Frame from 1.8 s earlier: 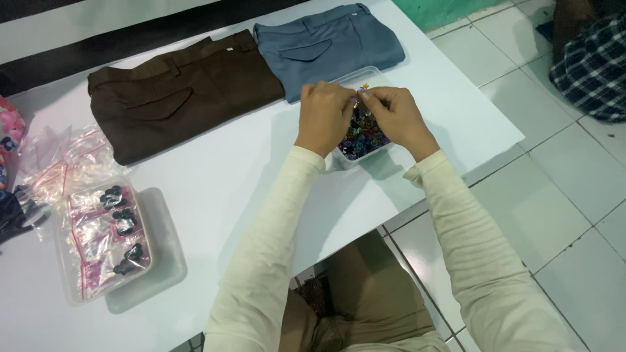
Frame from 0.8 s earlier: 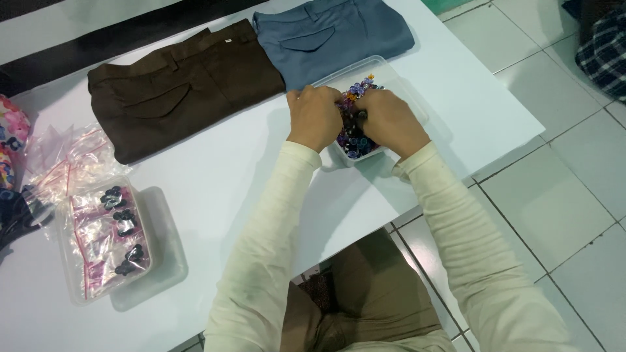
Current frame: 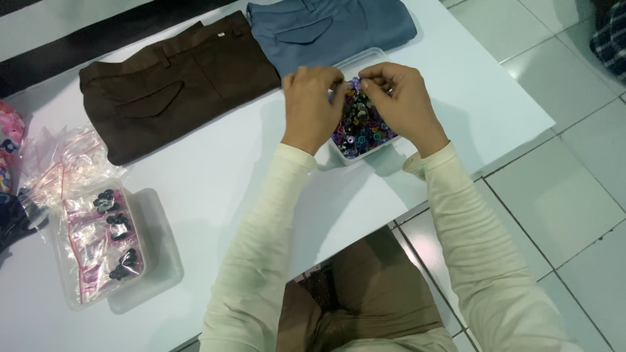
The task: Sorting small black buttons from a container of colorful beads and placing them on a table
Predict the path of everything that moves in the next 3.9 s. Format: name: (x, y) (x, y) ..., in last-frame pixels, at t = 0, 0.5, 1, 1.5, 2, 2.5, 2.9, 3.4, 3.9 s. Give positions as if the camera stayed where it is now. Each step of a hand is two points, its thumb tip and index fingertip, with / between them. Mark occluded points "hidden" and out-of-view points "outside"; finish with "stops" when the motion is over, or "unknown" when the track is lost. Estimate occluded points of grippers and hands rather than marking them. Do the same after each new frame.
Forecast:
small black button: hidden hidden hidden hidden (332, 95) (288, 103) (210, 149) (216, 149) (221, 149)
small black button: hidden hidden hidden hidden (355, 90) (327, 92) (221, 145) stops
left hand: (342, 84)/(341, 87) (334, 89)/(338, 82) (330, 109)/(334, 111) (325, 103)/(331, 97) (330, 101)/(336, 94) (290, 107)/(291, 98) (210, 157)/(210, 145) (215, 155)/(212, 143) (207, 157)/(208, 143)
right hand: (362, 81)/(357, 78) (367, 110)/(364, 102) (355, 112)/(353, 107) (365, 111)/(355, 102) (364, 96)/(354, 91) (329, 99)/(319, 88) (227, 148)/(220, 143) (225, 145)/(216, 138) (228, 148)/(216, 138)

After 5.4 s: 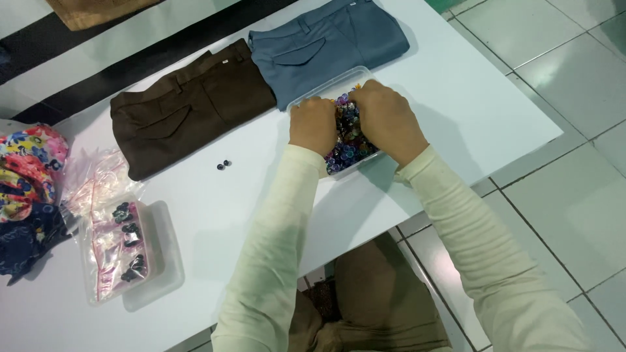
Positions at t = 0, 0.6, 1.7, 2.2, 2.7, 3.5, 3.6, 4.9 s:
left hand: (324, 122)/(325, 119) (330, 118)/(337, 109) (319, 106)/(328, 107) (324, 108)/(329, 105) (314, 108)/(323, 104) (323, 106)/(332, 103) (324, 105)/(334, 102) (333, 103)/(334, 93)
right hand: (366, 102)/(355, 106) (361, 94)/(351, 92) (342, 105)/(337, 97) (350, 103)/(346, 95) (355, 116)/(353, 121) (338, 110)/(335, 104) (338, 109)/(334, 105) (341, 89)/(341, 92)

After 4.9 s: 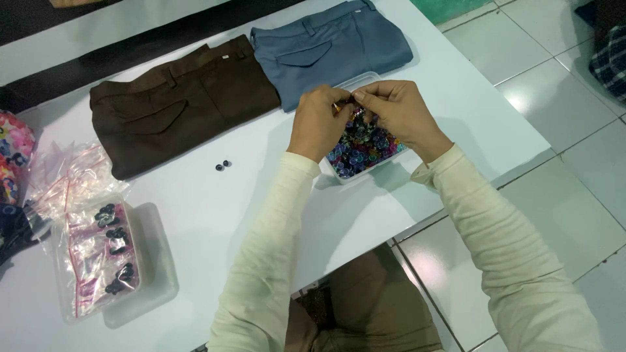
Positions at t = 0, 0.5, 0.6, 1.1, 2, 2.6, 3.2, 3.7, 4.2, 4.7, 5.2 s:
small black button: hidden hidden hidden hidden (264, 136) (218, 173) stops
small black button: hidden hidden hidden hidden (299, 140) (230, 170) (229, 170) (220, 166) stops
left hand: (349, 107)/(350, 96) (346, 106)/(346, 99) (341, 102)/(340, 96) (348, 107)/(353, 98) (262, 144)/(263, 132) (213, 178)/(214, 172) (205, 181)/(206, 175) (206, 180)/(203, 174) (307, 147)/(314, 128) (350, 137)/(351, 133) (342, 126)/(343, 122)
right hand: (357, 93)/(355, 96) (360, 112)/(354, 105) (357, 131)/(348, 121) (361, 111)/(354, 102) (295, 150)/(288, 142) (228, 173)/(222, 170) (230, 176)/(225, 171) (228, 176)/(224, 172) (244, 190)/(247, 182) (306, 242)/(303, 228) (393, 109)/(390, 87)

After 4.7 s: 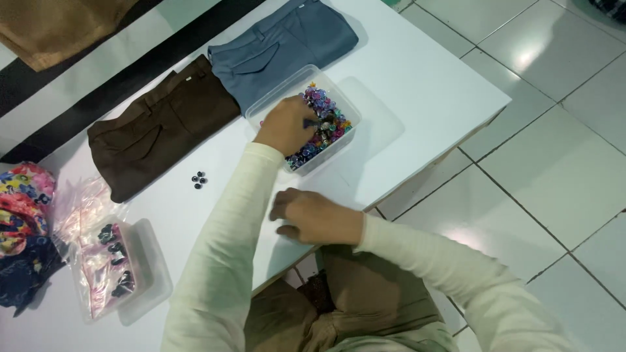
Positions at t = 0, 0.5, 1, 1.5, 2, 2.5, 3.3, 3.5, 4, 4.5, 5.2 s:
left hand: (312, 128)/(314, 123) (298, 119)/(299, 115) (296, 136)/(311, 136) (290, 121)/(292, 121) (252, 97)/(268, 93) (261, 103)/(277, 97) (268, 101)/(281, 102) (270, 105)/(281, 102) (257, 101)/(274, 97) (259, 104)/(273, 100) (244, 95)/(262, 90)
right hand: (277, 234)/(275, 221) (335, 94)/(328, 74) (328, 97)/(322, 95) (304, 114)/(299, 98) (291, 122)/(295, 106) (316, 97)/(306, 90) (301, 124)/(297, 115) (305, 101)/(299, 94) (305, 104)/(298, 101) (301, 103)/(295, 91) (293, 121)/(290, 111)

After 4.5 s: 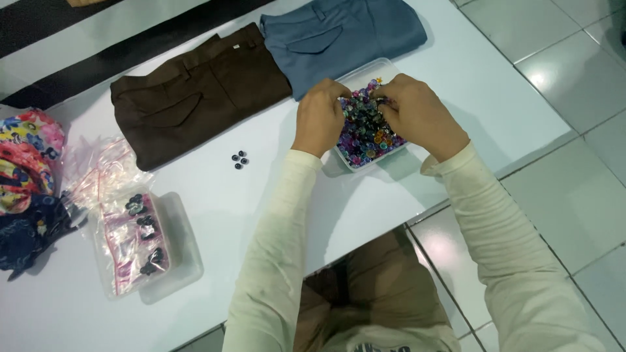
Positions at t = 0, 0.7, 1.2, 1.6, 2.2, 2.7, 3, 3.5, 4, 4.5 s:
small black button: hidden hidden hidden hidden hidden (365, 94) (363, 75) (334, 92) (328, 101) (285, 146)
small black button: hidden hidden hidden hidden hidden hidden hidden hidden (351, 107) (306, 136)
left hand: (333, 98)/(349, 97) (328, 89)/(350, 86) (323, 85)/(346, 79) (324, 88)/(344, 82) (302, 93)/(308, 70) (316, 76)/(331, 58) (364, 83)/(366, 62) (330, 96)/(334, 85) (327, 107)/(330, 96) (288, 148)/(285, 140)
right hand: (383, 106)/(377, 92) (371, 124)/(367, 112) (359, 120)/(351, 111) (367, 125)/(358, 122) (342, 127)/(337, 124) (369, 97)/(363, 92) (361, 77)/(356, 77) (341, 129)/(333, 125) (356, 109)/(349, 102) (302, 141)/(296, 132)

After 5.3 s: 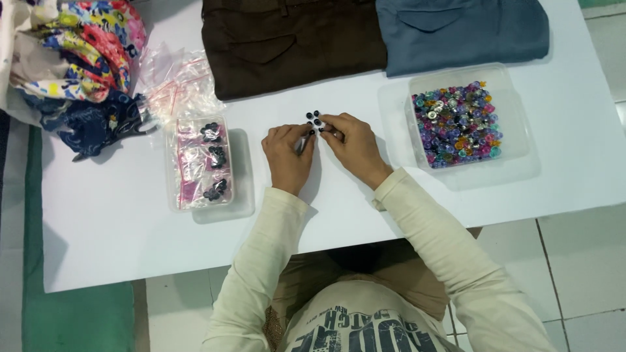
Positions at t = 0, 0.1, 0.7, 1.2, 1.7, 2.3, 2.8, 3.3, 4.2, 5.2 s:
left hand: (313, 138)/(312, 130) (314, 139)/(310, 127) (354, 161)/(357, 145) (463, 136)/(475, 128) (453, 114)/(453, 117) (433, 111)/(432, 115) (420, 97)/(437, 89) (403, 104)/(426, 90) (421, 100)/(429, 86) (411, 101)/(424, 73)
right hand: (326, 134)/(320, 121) (328, 134)/(323, 119) (387, 193)/(377, 178) (518, 130)/(504, 119) (520, 125)/(510, 116) (522, 124)/(515, 116) (459, 128)/(453, 113) (465, 119)/(452, 114) (495, 117)/(472, 106) (440, 103)/(438, 102)

